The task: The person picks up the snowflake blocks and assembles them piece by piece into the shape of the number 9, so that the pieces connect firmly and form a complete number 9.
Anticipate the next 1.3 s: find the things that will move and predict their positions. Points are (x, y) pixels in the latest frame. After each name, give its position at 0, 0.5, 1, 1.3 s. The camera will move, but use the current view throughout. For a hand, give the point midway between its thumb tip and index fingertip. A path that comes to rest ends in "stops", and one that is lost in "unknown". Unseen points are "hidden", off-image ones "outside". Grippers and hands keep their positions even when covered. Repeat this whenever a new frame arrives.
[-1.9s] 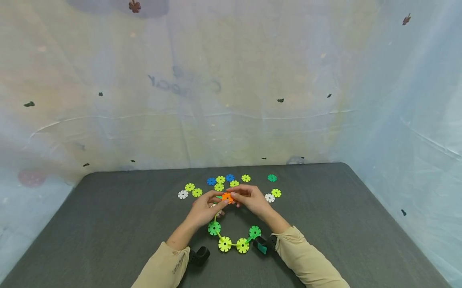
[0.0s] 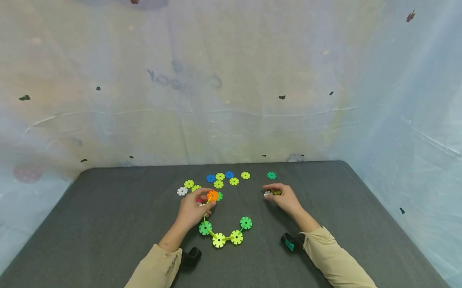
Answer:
white snowflake block: (268, 194) (266, 197) (256, 198) (248, 195)
right hand: (262, 193) (263, 197) (255, 196) (248, 194)

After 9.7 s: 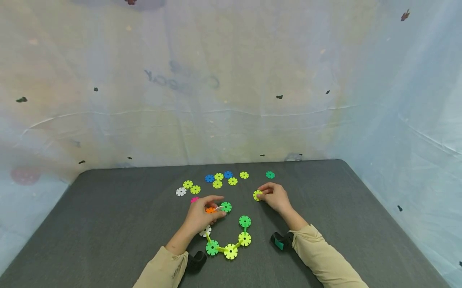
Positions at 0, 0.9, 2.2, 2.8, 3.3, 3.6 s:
yellow snowflake block: (258, 195) (237, 204) (231, 205) stops
right hand: (256, 194) (237, 205) (230, 210) (229, 211) (226, 208) (231, 189)

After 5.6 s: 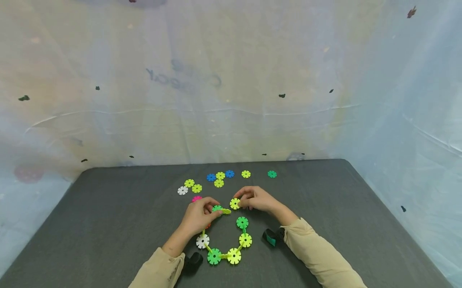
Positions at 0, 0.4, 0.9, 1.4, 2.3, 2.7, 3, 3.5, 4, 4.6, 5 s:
green snowflake block: (217, 210) (216, 209) (216, 209) (213, 210) (217, 210) (215, 213) (213, 213) (210, 214) stops
yellow snowflake block: (226, 211) (225, 211) (225, 211) (222, 209) (224, 210) (223, 212) (221, 212) (218, 212) (216, 211) stops
yellow snowflake block: (235, 204) (235, 210) (233, 212) (230, 209) (232, 210) (231, 212) (229, 211) (225, 209) (224, 210) (221, 211) (220, 210)
right hand: (234, 202) (234, 207) (232, 209) (229, 207) (237, 213) (240, 216) (237, 210) (234, 205) (233, 202) (233, 195) (231, 180)

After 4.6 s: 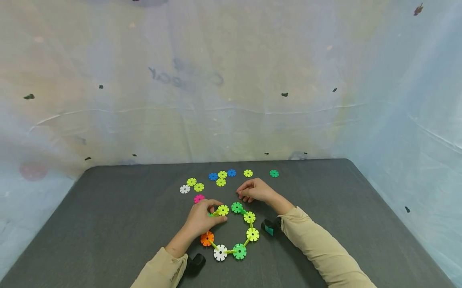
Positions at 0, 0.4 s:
right hand: (235, 194) (233, 179)

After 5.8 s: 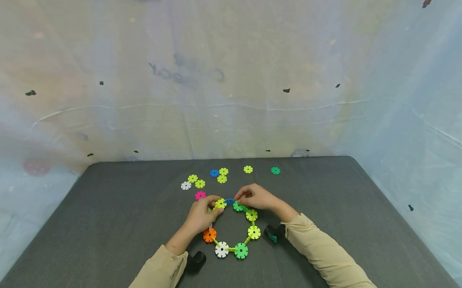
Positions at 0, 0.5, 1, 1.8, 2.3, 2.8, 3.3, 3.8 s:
left hand: (220, 205) (220, 205) (220, 206) (222, 207) (219, 206) (228, 220) (235, 257) (235, 249)
right hand: (234, 203) (236, 198) (235, 199) (234, 202) (236, 202) (242, 228) (242, 240) (244, 232)

